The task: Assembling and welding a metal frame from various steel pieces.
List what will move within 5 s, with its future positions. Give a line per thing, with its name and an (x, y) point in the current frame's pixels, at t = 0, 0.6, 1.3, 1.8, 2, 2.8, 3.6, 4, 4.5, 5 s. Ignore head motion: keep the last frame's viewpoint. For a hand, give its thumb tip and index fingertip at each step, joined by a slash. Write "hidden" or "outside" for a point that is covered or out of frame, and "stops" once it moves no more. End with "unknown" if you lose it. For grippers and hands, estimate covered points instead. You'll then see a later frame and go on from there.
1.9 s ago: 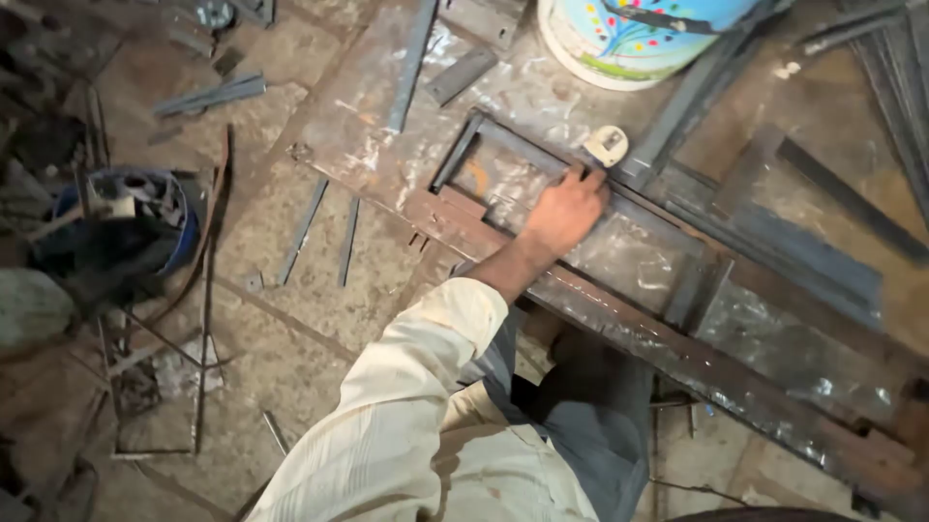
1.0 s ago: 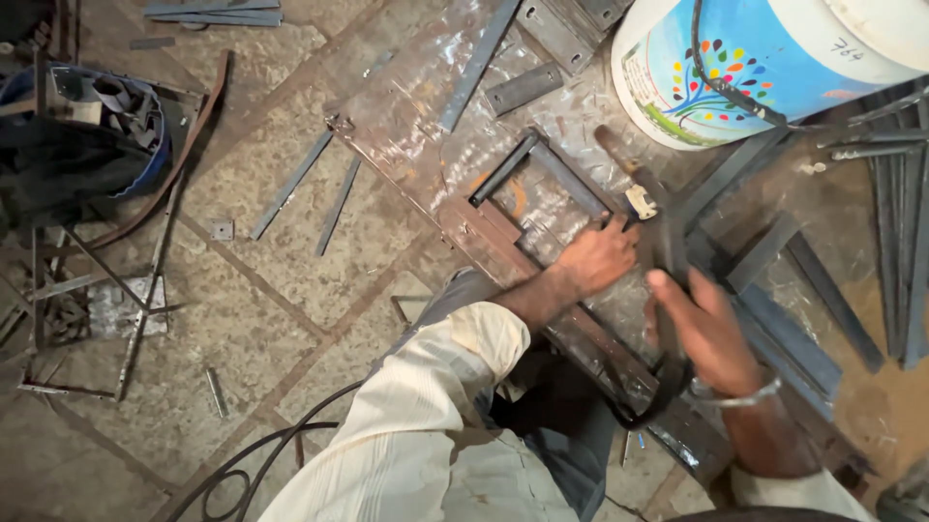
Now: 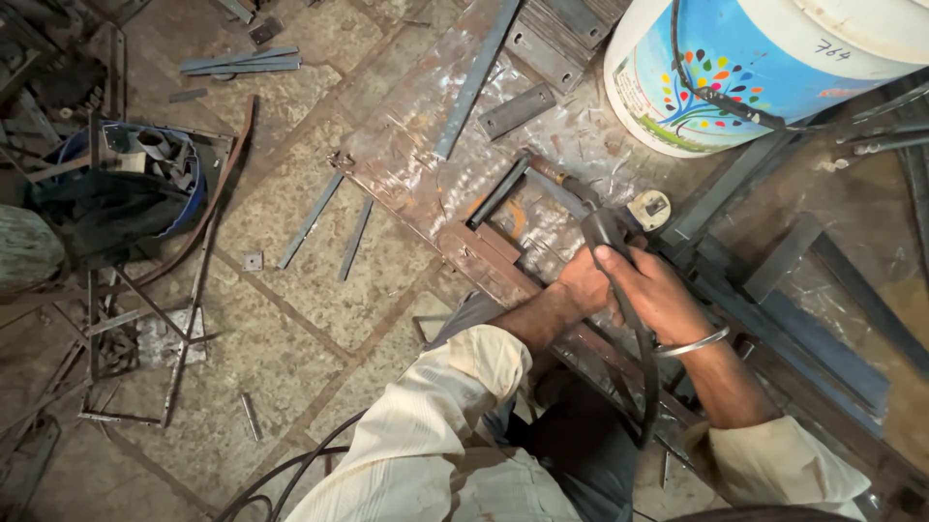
left hand: (640, 290)/(649, 275) (619, 244)/(635, 238) (620, 314)/(640, 255) (609, 237)/(634, 248) (608, 235)/(633, 248) (631, 289)/(645, 245) (634, 265)/(642, 240) (615, 238)/(632, 241) (626, 292)/(632, 271) (622, 287)/(623, 274)

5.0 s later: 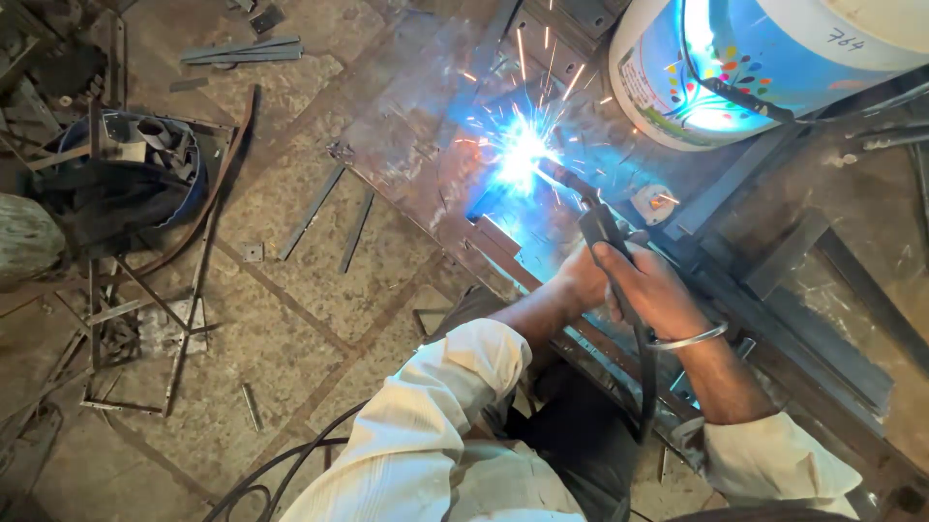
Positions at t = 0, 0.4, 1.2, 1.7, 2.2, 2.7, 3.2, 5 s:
black welding torch: (599, 226) (599, 225) (602, 227) (592, 220) (720, 266) outside outside hidden
flat steel bar with rod end (L-shaped): (563, 197) (563, 196) (562, 195) (556, 185) (590, 200) (655, 214) (655, 219) (665, 171)
left hand: (628, 282)/(629, 268) (629, 280)/(626, 272) (633, 282)/(644, 250) (614, 240)/(629, 225) (622, 250)/(627, 237) (660, 242)/(666, 224) (662, 250)/(670, 221) (702, 194)/(709, 182)
right hand: (600, 247)/(598, 279) (601, 246)/(598, 277) (602, 248)/(596, 272) (591, 242)/(596, 271) (711, 296)/(699, 306) outside outside unknown

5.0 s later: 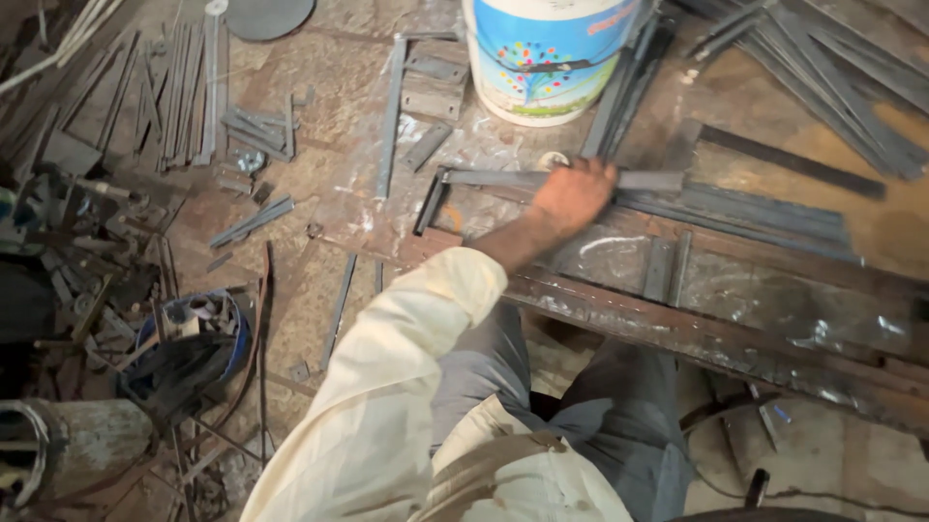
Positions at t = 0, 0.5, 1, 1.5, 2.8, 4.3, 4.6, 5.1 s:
flat steel bar with rod end (L-shaped): (559, 180) (796, 113) outside outside (901, 324) outside outside outside
short dark steel rod: (679, 267) (679, 267) (679, 267) hidden hidden (722, 302) (678, 262) (657, 239)
left hand: (596, 185)/(598, 174) (725, 5)/(727, 0) (799, 165)/(811, 182) (804, 248)/(819, 260) (798, 279)/(809, 293) (740, 314)/(703, 291) (691, 284)/(680, 266) (806, 303)/(813, 278)

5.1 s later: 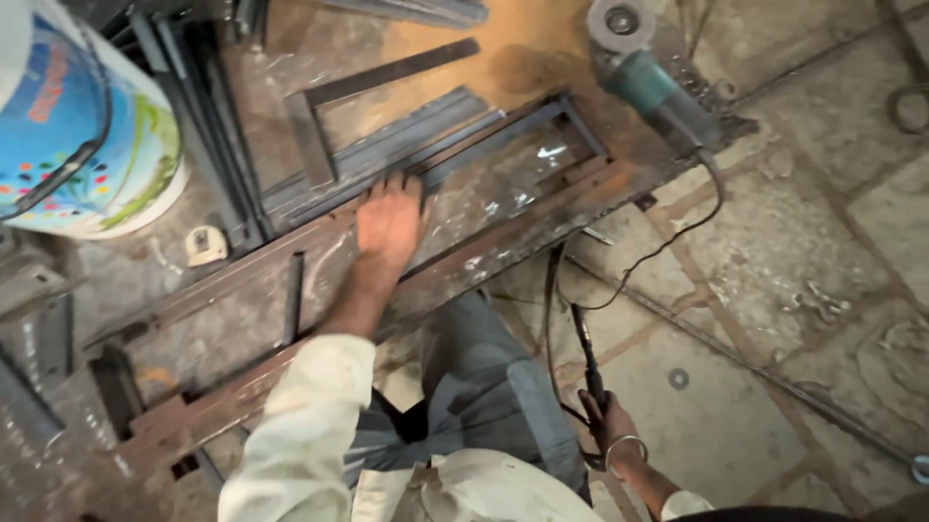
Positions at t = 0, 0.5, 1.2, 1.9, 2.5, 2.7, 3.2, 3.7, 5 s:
black welding torch: (592, 377) (616, 390) (648, 222) (626, 169) (632, 183) (688, 204) (646, 119) (628, 114) (639, 106)
flat steel bar with rod end (L-shaped): (464, 155) (526, 139) (548, 159) (479, 146) (442, 153) (443, 150) (440, 162) (447, 162) (447, 157)
left hand: (429, 206)/(412, 189) (463, 183)/(450, 174) (473, 192)/(454, 161) (447, 191)/(414, 164) (444, 191)/(416, 167) (440, 188)/(419, 173) (432, 177)/(423, 179) (442, 178)/(430, 178) (450, 179)/(429, 173)
right hand: (583, 394)/(595, 408) (607, 409)/(620, 412) (645, 242)/(660, 252) (620, 193)/(639, 204) (632, 202)/(636, 212) (703, 198)/(677, 232) (645, 131)/(668, 163) (623, 122)/(652, 156) (635, 116)/(665, 156)

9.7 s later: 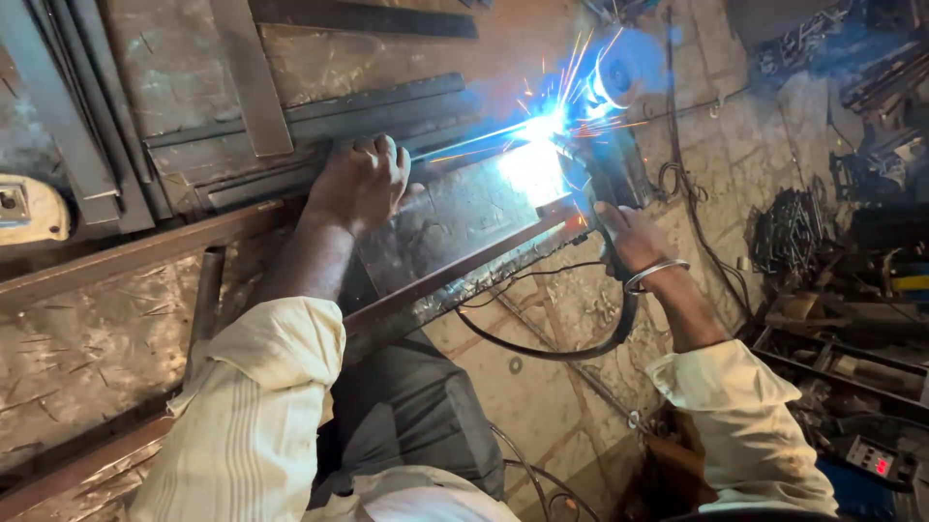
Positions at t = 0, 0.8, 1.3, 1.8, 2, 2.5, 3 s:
black welding torch: (601, 196) (608, 247) (586, 337) (570, 328) (559, 322) (543, 318) (543, 318)
flat steel bar with rod end (L-shaped): (433, 165) (433, 165) (442, 161) (457, 180) (456, 173) (462, 186) (470, 187)
left hand: (421, 190)/(389, 156) (400, 180)/(379, 168) (407, 189)/(375, 159) (412, 206)/(384, 175) (408, 199)/(381, 167) (416, 211)/(393, 175) (425, 209)/(403, 175)
right hand: (599, 203)/(602, 234) (606, 256)/(599, 281) (584, 339)/(564, 350) (570, 328)/(551, 335) (560, 322)/(543, 326) (430, 447)/(436, 431) (438, 446)/(447, 447)

